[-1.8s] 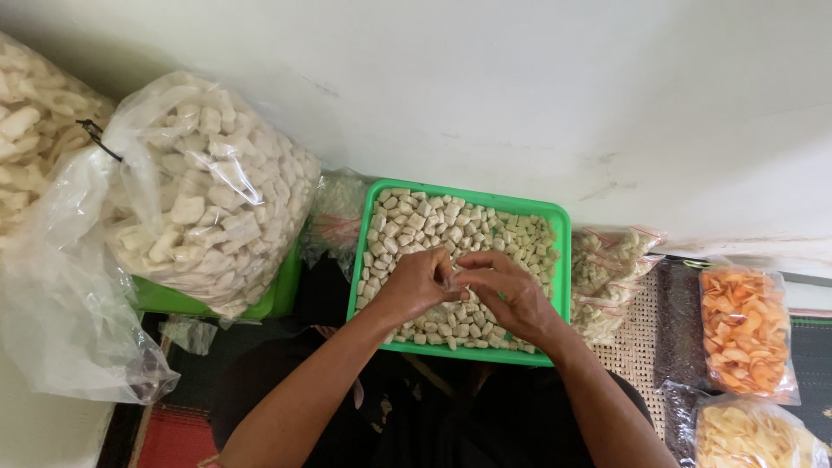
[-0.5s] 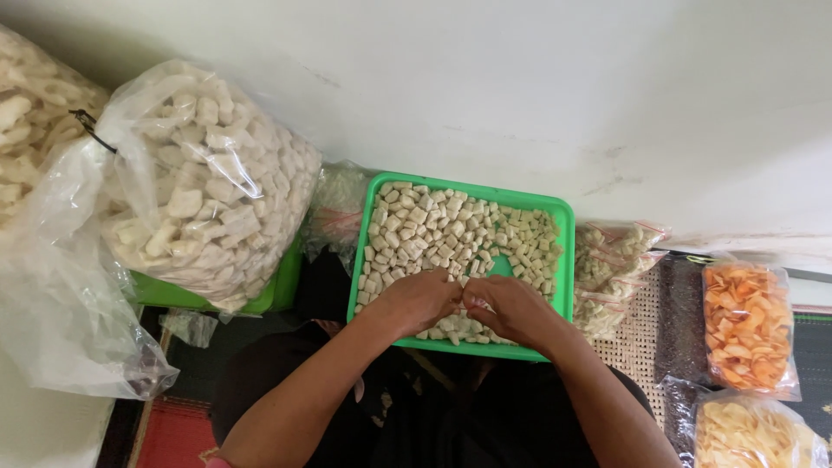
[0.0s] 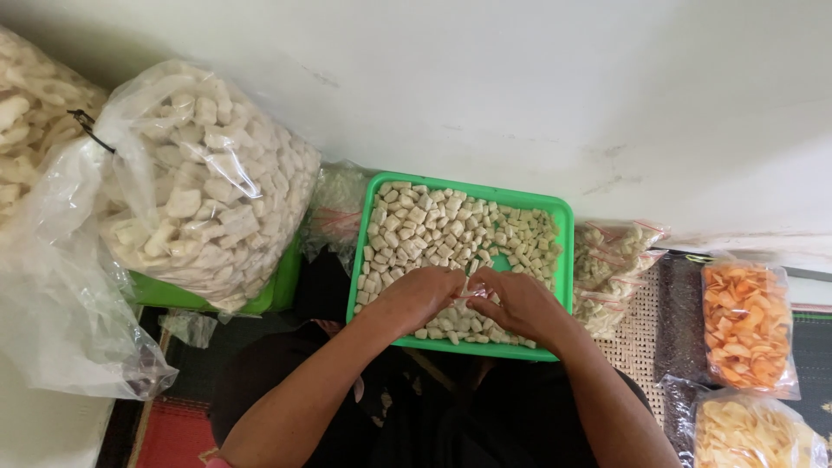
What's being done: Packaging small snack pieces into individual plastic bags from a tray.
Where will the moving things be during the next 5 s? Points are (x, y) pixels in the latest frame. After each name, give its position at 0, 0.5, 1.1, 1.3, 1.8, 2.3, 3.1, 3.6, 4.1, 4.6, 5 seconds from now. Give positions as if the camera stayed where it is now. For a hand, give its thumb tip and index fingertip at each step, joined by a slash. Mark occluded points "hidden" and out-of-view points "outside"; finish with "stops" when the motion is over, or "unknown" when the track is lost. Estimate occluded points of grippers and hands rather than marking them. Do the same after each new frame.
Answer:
small clear zip bag: (465, 300) (467, 308) (463, 305) (452, 293) (430, 254) (442, 252) (442, 259) (441, 257) (440, 266) (442, 266) (442, 259)
left hand: (450, 302)/(453, 294) (460, 307)/(454, 304) (451, 298)/(444, 301) (439, 283)/(431, 290) (414, 249)/(411, 263) (416, 250)/(417, 262) (424, 255)/(425, 261) (429, 251)/(427, 264) (440, 257)/(439, 264) (438, 251)/(430, 254) (427, 245)/(428, 250)
right hand: (469, 301)/(478, 292) (474, 306)/(481, 301) (475, 313)/(475, 304) (480, 264)/(468, 252) (429, 223)/(422, 217) (478, 239)/(472, 223) (445, 253)/(455, 240) (447, 256)/(442, 242) (449, 267)/(453, 234) (455, 258)/(445, 242) (454, 258)/(449, 255)

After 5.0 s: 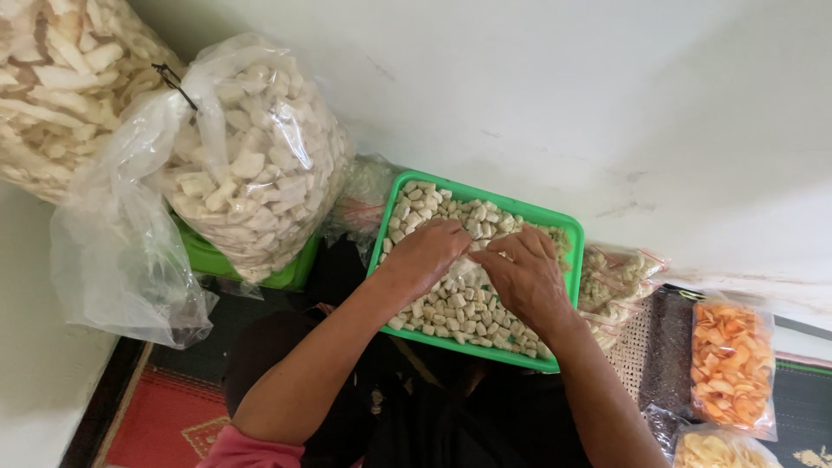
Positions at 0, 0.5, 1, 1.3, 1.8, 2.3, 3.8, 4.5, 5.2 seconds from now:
left hand: (454, 247)/(455, 251) (454, 252)/(455, 256) (434, 241)/(441, 247) (432, 241)/(436, 248) (434, 248)/(439, 253) (438, 249)/(445, 255) (434, 248)/(442, 254) (438, 251)/(446, 257) (450, 255)/(453, 258)
right hand: (480, 261)/(476, 257) (471, 280)/(462, 259) (498, 241)/(484, 216) (479, 252)/(473, 232) (492, 247)/(488, 233) (474, 258)/(469, 249) (491, 264)/(485, 245) (490, 255)/(484, 239) (478, 262)/(475, 248)

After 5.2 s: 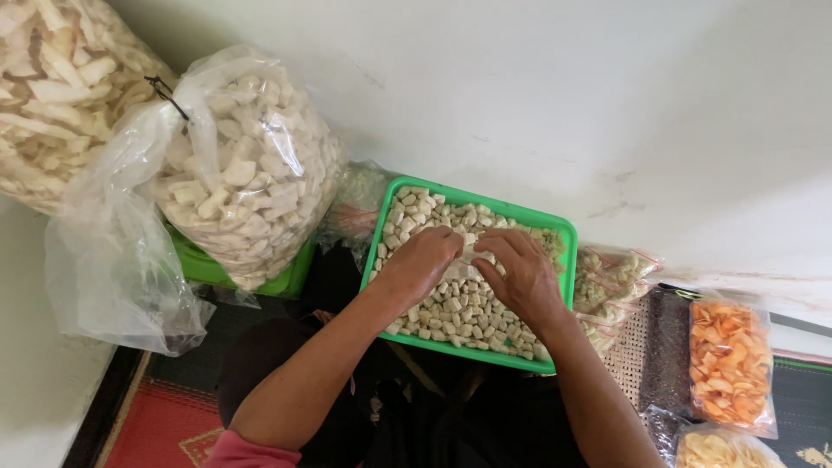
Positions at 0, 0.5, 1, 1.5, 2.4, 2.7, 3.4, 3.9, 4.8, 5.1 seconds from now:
small clear zip bag: (465, 259) (468, 249) (463, 250) (468, 253) (463, 239) (461, 243) (467, 253) stops
left hand: (446, 253)/(450, 256) (443, 246)/(447, 248) (441, 245)/(443, 248) (442, 248)/(450, 249) (428, 240)/(442, 236) (429, 240)/(441, 240) (438, 249)/(448, 251) (439, 251)/(450, 252) (434, 243)/(442, 244) (436, 247)/(447, 250)
right hand: (474, 259)/(471, 245) (510, 239)/(497, 226) (479, 285)/(481, 276) (486, 248)/(478, 243) (496, 244)/(482, 236) (468, 278)/(466, 264) (485, 251)/(485, 238) (501, 241)/(484, 236) (493, 254)/(487, 244) (486, 241)/(490, 232)

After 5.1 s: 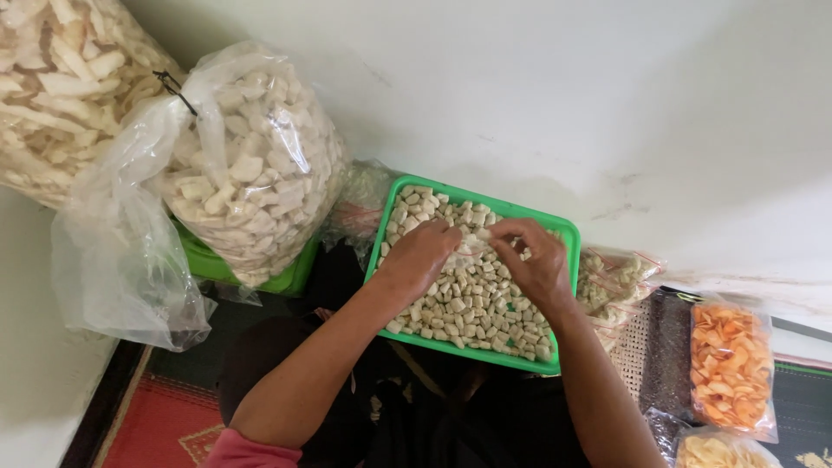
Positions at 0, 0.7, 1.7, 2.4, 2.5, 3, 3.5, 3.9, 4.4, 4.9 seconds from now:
left hand: (438, 245)/(449, 248) (443, 247)/(455, 246) (442, 237)/(445, 239) (441, 244)/(454, 242) (441, 242)/(454, 239) (438, 238)/(446, 239) (437, 238)/(448, 237) (442, 244)/(454, 243) (446, 249)/(457, 249) (439, 233)/(447, 230)
right hand: (488, 239)/(491, 231) (492, 255)/(481, 252) (485, 256)/(483, 247) (479, 241)/(471, 237) (487, 242)/(472, 238) (492, 252)/(486, 246) (482, 261)/(485, 256) (495, 243)/(491, 235) (480, 244)/(476, 245) (510, 232)/(498, 228)

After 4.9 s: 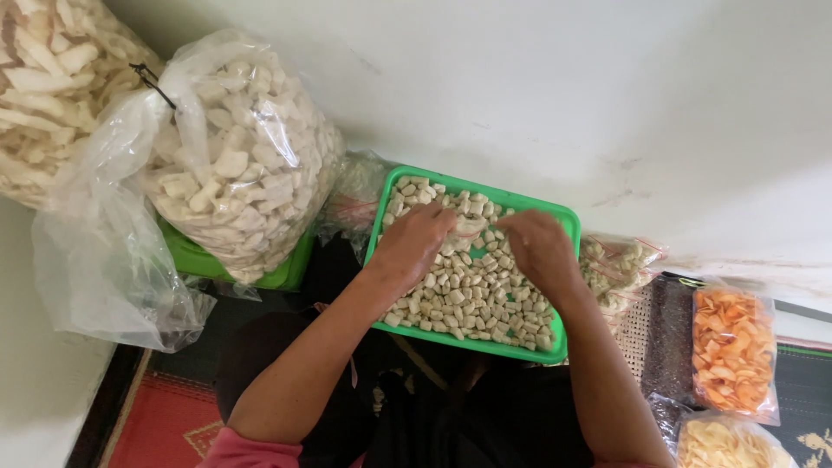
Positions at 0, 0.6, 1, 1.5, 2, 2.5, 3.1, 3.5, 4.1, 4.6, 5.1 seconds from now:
small clear zip bag: (465, 233) (466, 235) (485, 234) (475, 237) (470, 248) (467, 254) (467, 254) (467, 260) (476, 275) (501, 276) (515, 276)
left hand: (437, 231)/(445, 226) (445, 231)/(446, 232) (455, 234)/(457, 227) (458, 237)/(458, 235) (459, 241)/(458, 242) (458, 242)/(458, 246) (463, 251)/(463, 250) (465, 259)/(476, 206) (477, 268)/(485, 255) (504, 268)/(512, 256) (508, 254)/(515, 253)
right hand: (509, 227)/(497, 224) (473, 262)/(481, 260) (496, 253)/(500, 245) (534, 229)/(531, 214) (487, 239)/(480, 235) (480, 243)/(470, 239) (477, 256)/(475, 248) (474, 252)/(476, 250) (501, 256)/(498, 254) (514, 266)/(518, 252) (541, 268)/(542, 262)

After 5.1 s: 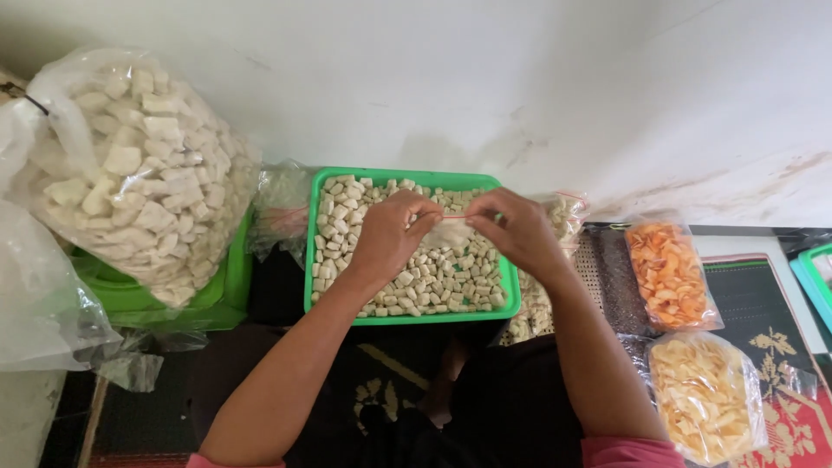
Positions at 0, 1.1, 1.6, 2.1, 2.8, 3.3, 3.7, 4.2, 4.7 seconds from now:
small clear zip bag: (449, 233) (548, 203) (539, 212) stops
small clear zip bag: hidden hidden hidden hidden hidden hidden (264, 189) (299, 179) (407, 196)
left hand: (433, 211)/(441, 208) (374, 216)/(384, 206) (358, 243)/(364, 235) (276, 240)/(272, 241) (287, 221)/(285, 221) (283, 223)/(282, 223) (274, 212)/(273, 210) (306, 190)/(304, 192) (407, 213)/(402, 203)
right hand: (473, 221)/(473, 214) (563, 199)/(566, 188) (558, 216)/(546, 206) (555, 214)/(544, 200) (560, 216)/(550, 207) (560, 219)/(551, 210) (561, 220)/(551, 210) (559, 207)/(548, 198) (446, 217)/(440, 208)

